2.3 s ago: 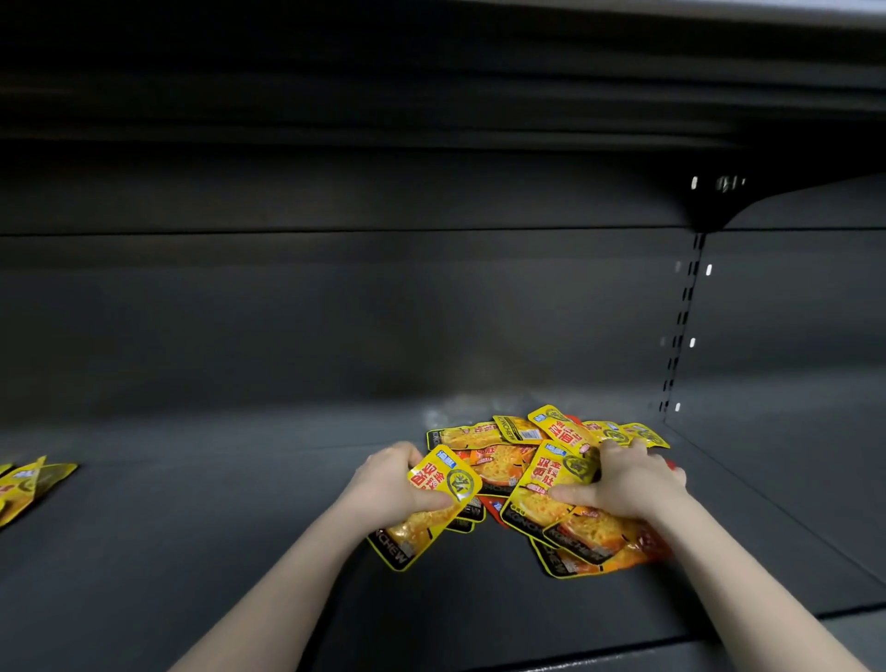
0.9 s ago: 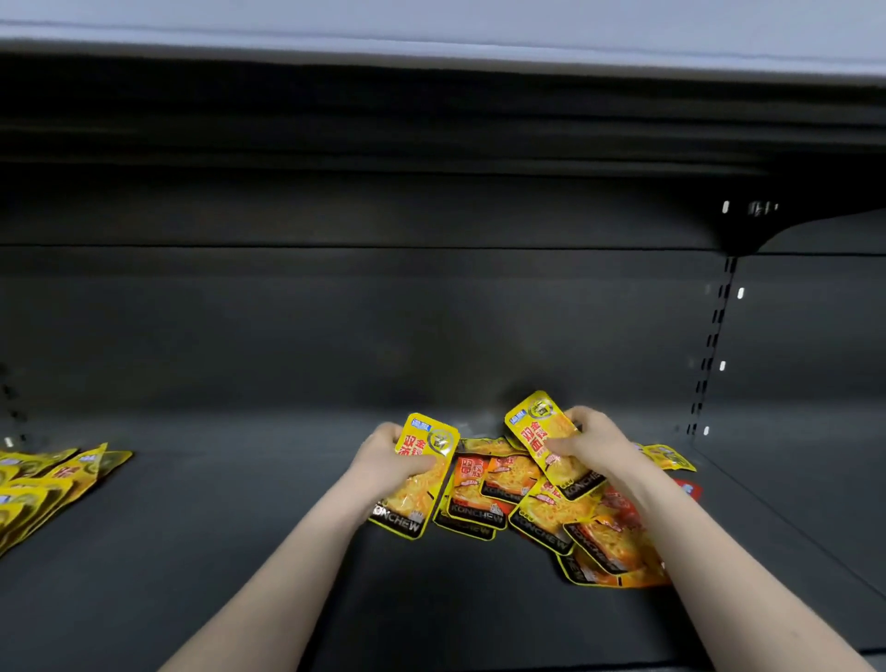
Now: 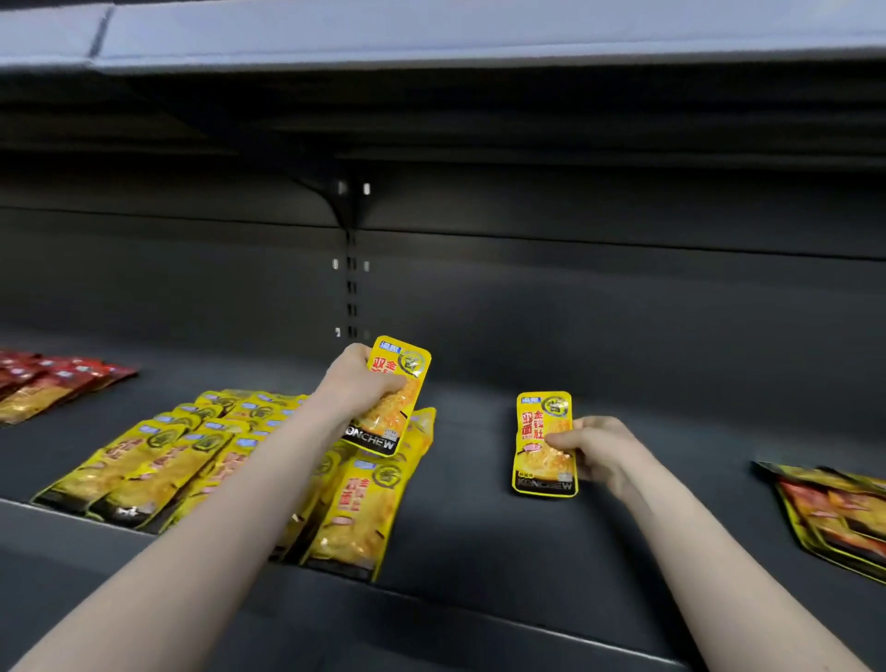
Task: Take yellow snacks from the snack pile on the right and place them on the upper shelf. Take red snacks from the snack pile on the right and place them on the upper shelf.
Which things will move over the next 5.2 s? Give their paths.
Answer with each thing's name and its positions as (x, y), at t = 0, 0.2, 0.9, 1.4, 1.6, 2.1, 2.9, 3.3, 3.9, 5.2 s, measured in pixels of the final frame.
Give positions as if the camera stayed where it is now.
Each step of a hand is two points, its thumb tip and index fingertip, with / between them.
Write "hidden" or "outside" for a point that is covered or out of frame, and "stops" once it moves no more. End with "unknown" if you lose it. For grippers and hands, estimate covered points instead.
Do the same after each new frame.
yellow snack packet: (388, 395) (333, 385) (383, 405) (425, 424) (445, 436) (447, 465) (447, 465) (447, 464) (449, 456) (455, 460)
yellow snack packet: (545, 443) (476, 443) (444, 443) (457, 423) (457, 423) (457, 423) (457, 423) (457, 423) hidden hidden
left hand: (411, 379)/(395, 365) (357, 368)/(342, 355) (400, 391)/(382, 354) (437, 411)/(420, 375) (459, 422)/(447, 383) (466, 449)/(444, 405) (463, 473)/(473, 429) (458, 484)/(478, 426) (475, 452)/(471, 414) (863, 498)/(781, 484)
right hand: (548, 447)/(552, 439) (491, 452)/(493, 442) (459, 442)/(482, 447) (493, 438)/(497, 448) (548, 445)/(551, 453) (571, 462)/(574, 466) (568, 463)/(570, 470) (566, 461)/(570, 470) (587, 460)/(586, 469) outside

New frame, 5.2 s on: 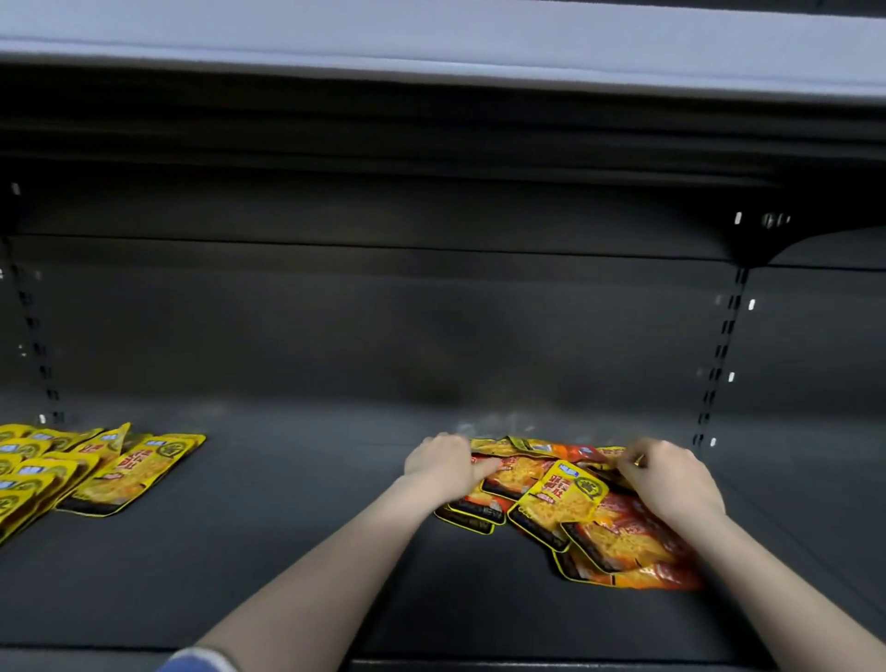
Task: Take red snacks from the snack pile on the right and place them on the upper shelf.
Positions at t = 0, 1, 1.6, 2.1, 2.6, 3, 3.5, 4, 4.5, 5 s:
yellow snack packet: (556, 504) (554, 506) (558, 504) (552, 525) (554, 505) (510, 451) (261, 466) (62, 490) (77, 493) (66, 493)
red snack packet: (479, 499) (458, 488) (424, 466) (415, 465) (406, 462) (349, 439) (73, 410) outside outside outside
left hand: (499, 459)/(459, 455) (431, 470)/(421, 463) (428, 461)/(418, 448) (417, 462)/(407, 441) (410, 460)/(400, 436) (352, 433)/(349, 413) (97, 396)/(99, 386) outside outside outside
right hand: (629, 452)/(625, 461) (549, 473)/(591, 487) (550, 480)/(578, 458) (548, 516)/(566, 489) (547, 497)/(554, 457) (506, 434)/(507, 418) (282, 440)/(289, 429) (112, 468)/(122, 453) (111, 474)/(142, 461) (132, 433)/(161, 427)

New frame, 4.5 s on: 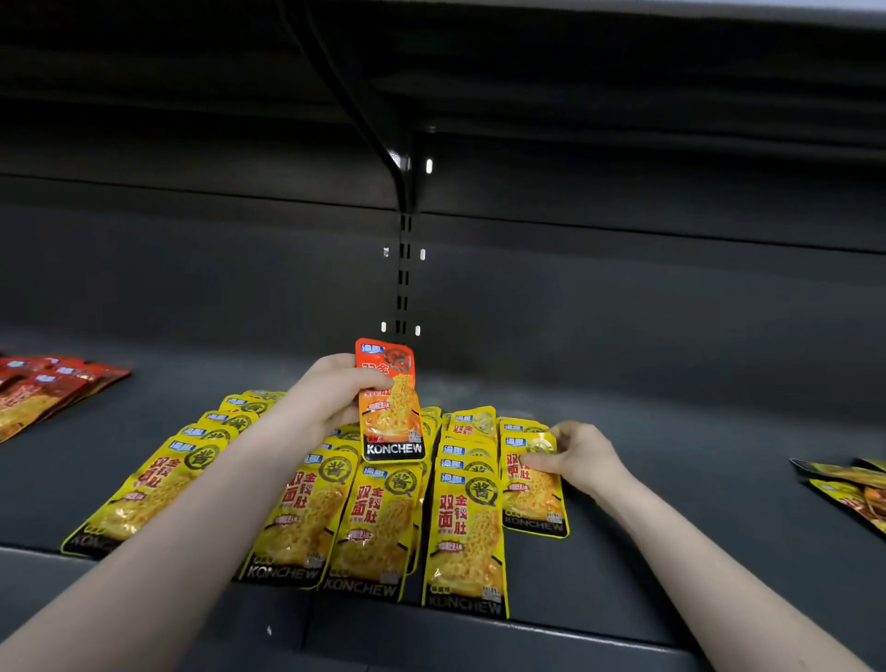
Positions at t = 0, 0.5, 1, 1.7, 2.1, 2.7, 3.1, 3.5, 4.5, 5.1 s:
red snack packet: (389, 399) (376, 397) (222, 387) outside outside outside outside stops
left hand: (392, 385)/(396, 376) (380, 384)/(382, 377) (235, 375)/(241, 365) outside outside/(22, 366) outside/(31, 372) (23, 388)/(45, 365) (108, 384)/(127, 358) (727, 488)/(695, 442) outside
right hand: (517, 462)/(537, 451) (534, 422)/(544, 417) (413, 380)/(407, 385) (185, 385)/(176, 389) (167, 387)/(166, 392) (166, 390)/(158, 394) (187, 387)/(191, 394) (277, 411)/(287, 409) (834, 557)/(843, 554) outside

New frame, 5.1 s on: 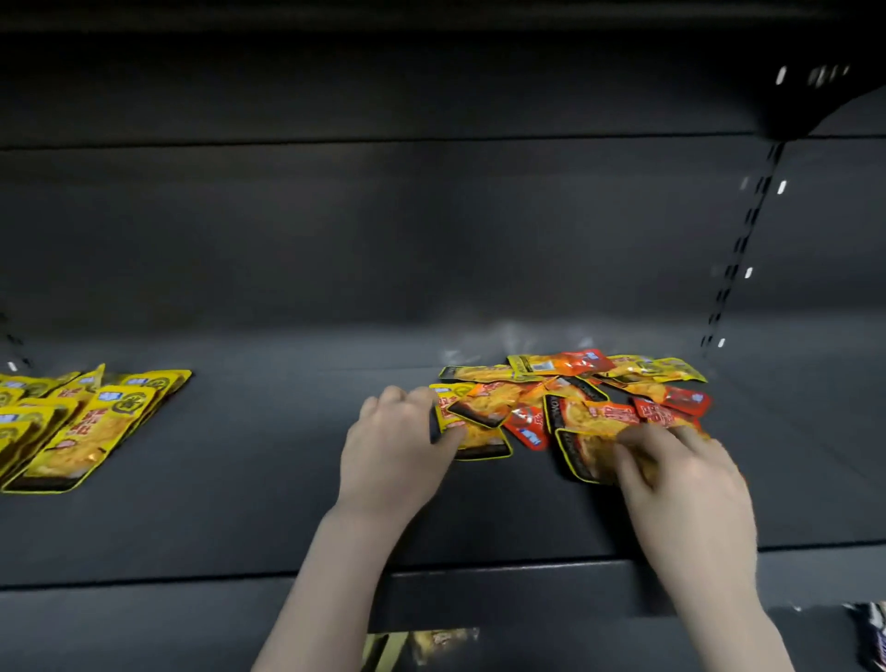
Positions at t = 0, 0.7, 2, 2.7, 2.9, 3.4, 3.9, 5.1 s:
red snack packet: (609, 457) (651, 473) (536, 454) (210, 444) outside outside outside outside
red snack packet: (664, 423) (664, 423) (623, 415) (439, 400) (274, 404) outside outside outside
left hand: (460, 415)/(436, 396) (645, 453)/(606, 408) (538, 440)/(516, 413) (287, 419)/(266, 412) (70, 426)/(53, 421) outside outside outside
right hand: (618, 459)/(625, 456) (725, 435)/(742, 436) (613, 435)/(622, 401) (422, 409)/(422, 397) (250, 407)/(253, 398) outside outside outside

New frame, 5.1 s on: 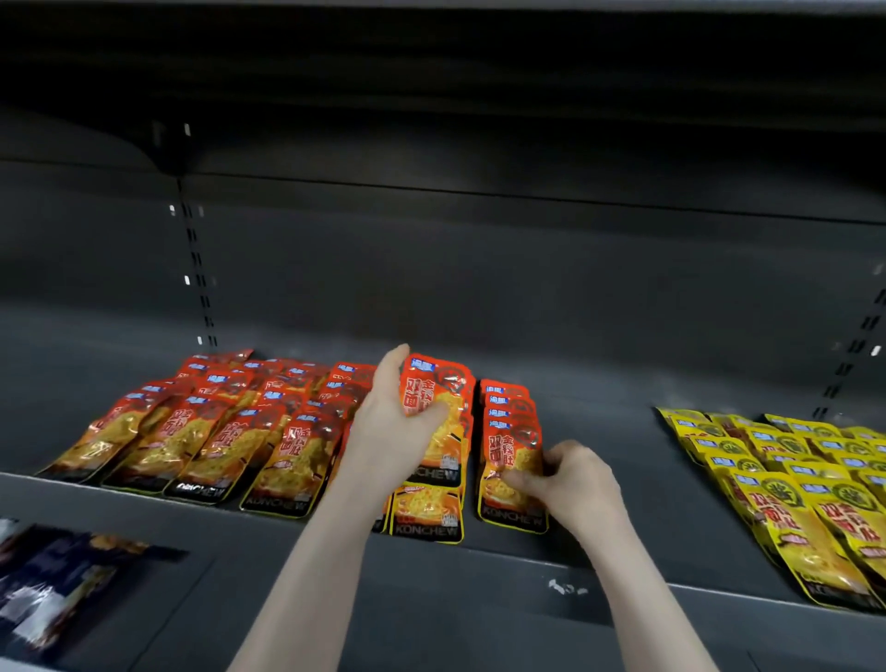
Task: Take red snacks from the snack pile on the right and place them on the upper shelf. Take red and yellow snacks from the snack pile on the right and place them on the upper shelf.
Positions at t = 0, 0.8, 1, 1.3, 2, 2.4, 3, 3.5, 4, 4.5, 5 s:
red snack packet: (433, 421) (535, 494) (541, 497) (535, 495) (535, 497) (515, 486) stops
red snack packet: (514, 474) (511, 424) (511, 424) (511, 424) (511, 424) (511, 424) hidden hidden hidden hidden hidden
left hand: (446, 393)/(411, 332) (540, 458)/(522, 404) (540, 456)/(512, 408) (533, 500)/(494, 460) (520, 517)/(489, 480) (515, 530)/(487, 500) (602, 500)/(583, 458) outside outside outside outside
right hand: (502, 467)/(537, 467) (655, 469)/(667, 474) (655, 469)/(661, 473) (654, 465)/(657, 465) (651, 466)/(658, 463) (659, 527)/(673, 515) (751, 506)/(761, 497) outside outside outside outside

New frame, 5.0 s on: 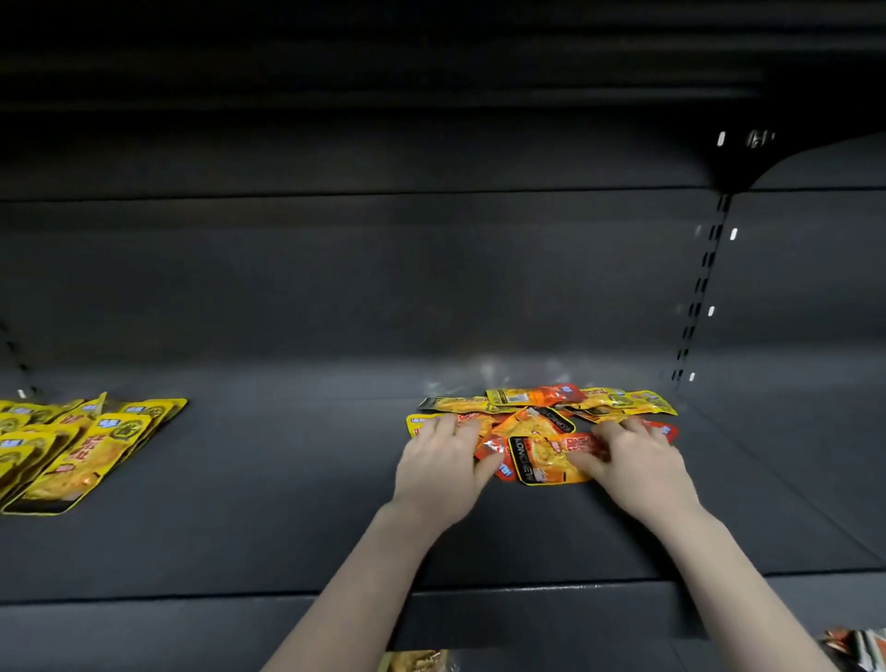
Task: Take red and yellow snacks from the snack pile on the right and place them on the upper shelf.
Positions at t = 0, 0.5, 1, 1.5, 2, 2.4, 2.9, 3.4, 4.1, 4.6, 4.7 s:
red snack packet: (559, 459) (579, 459) (615, 434) (646, 431) (599, 445) (508, 429) (93, 464) outside outside outside outside
red snack packet: (521, 431) (521, 431) (523, 438) (535, 439) (491, 423) (368, 424) outside outside outside outside outside
left hand: (499, 445)/(477, 413) (502, 455)/(482, 445) (536, 433)/(496, 418) (545, 442)/(515, 407) (516, 422)/(505, 403) (393, 420)/(382, 406) outside outside outside outside outside
right hand: (567, 443)/(590, 421) (578, 484)/(616, 399) (613, 451)/(625, 423) (641, 415)/(654, 402) (598, 413)/(609, 397) (512, 397)/(517, 386) (129, 427)/(134, 417) outside outside outside outside

